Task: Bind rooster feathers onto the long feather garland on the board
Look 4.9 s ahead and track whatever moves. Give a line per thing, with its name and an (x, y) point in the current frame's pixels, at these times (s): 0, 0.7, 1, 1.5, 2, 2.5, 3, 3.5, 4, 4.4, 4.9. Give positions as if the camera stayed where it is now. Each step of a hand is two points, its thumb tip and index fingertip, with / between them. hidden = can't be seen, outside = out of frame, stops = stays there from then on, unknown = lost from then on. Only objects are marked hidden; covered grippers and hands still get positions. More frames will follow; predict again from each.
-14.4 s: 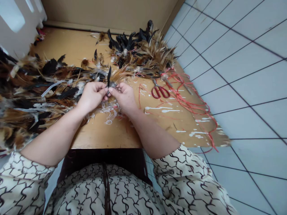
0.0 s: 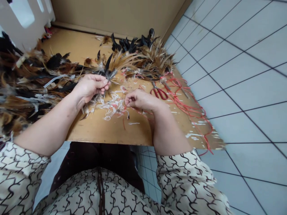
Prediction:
small bunch of brown rooster feathers: (117, 65) (120, 65) (128, 72) (116, 58) (118, 61) (91, 39) (119, 63) (122, 66) (125, 74) (123, 85) (130, 106)
curved black feather: (108, 64) (110, 67) (118, 72) (106, 59) (108, 61) (84, 44) (109, 63) (111, 67) (117, 73) (120, 84) (124, 100)
left hand: (109, 82)/(107, 84) (112, 85)/(111, 86) (119, 91)/(117, 91) (110, 81)/(111, 82) (111, 82)/(110, 83) (96, 63)/(94, 66) (112, 83)/(109, 84) (114, 84)/(111, 87) (114, 85)/(110, 88) (108, 86)/(110, 90) (115, 97)/(114, 102)
right hand: (126, 106)/(127, 107) (125, 80)/(130, 82) (121, 82)/(124, 85) (130, 94)/(130, 95) (116, 90)/(117, 91) (126, 93)/(130, 95) (121, 82)/(120, 76) (117, 85)/(120, 90) (116, 86)/(120, 92) (114, 91)/(116, 96) (119, 89)/(121, 93)

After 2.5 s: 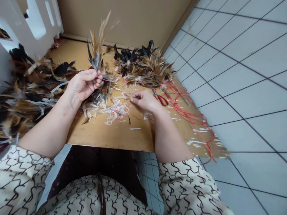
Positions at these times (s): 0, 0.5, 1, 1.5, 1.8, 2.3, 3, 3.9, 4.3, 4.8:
small bunch of brown rooster feathers: (97, 51) (121, 72) (124, 74) (126, 81) (124, 92) (131, 111) (125, 87) (129, 78) (124, 89) (136, 105)
curved black feather: (90, 55) (112, 72) (114, 76) (119, 80) (122, 91) (125, 106) hidden (127, 91) (127, 100) (128, 111)
left hand: (100, 71)/(99, 74) (114, 90)/(112, 91) (116, 91)/(114, 93) (116, 91)/(113, 94) (111, 92)/(112, 95) (117, 102)/(116, 108) (113, 91)/(112, 94) (121, 90)/(114, 94) (111, 92)/(112, 95) (124, 101)/(119, 104)
right hand: (127, 99)/(131, 101) (123, 89)/(122, 83) (119, 91)/(121, 96) (118, 93)/(122, 98) (117, 97)/(118, 102) (121, 95)/(123, 99) (114, 99)/(117, 105) (116, 93)/(116, 96) (114, 99)/(113, 104) (121, 91)/(124, 97)

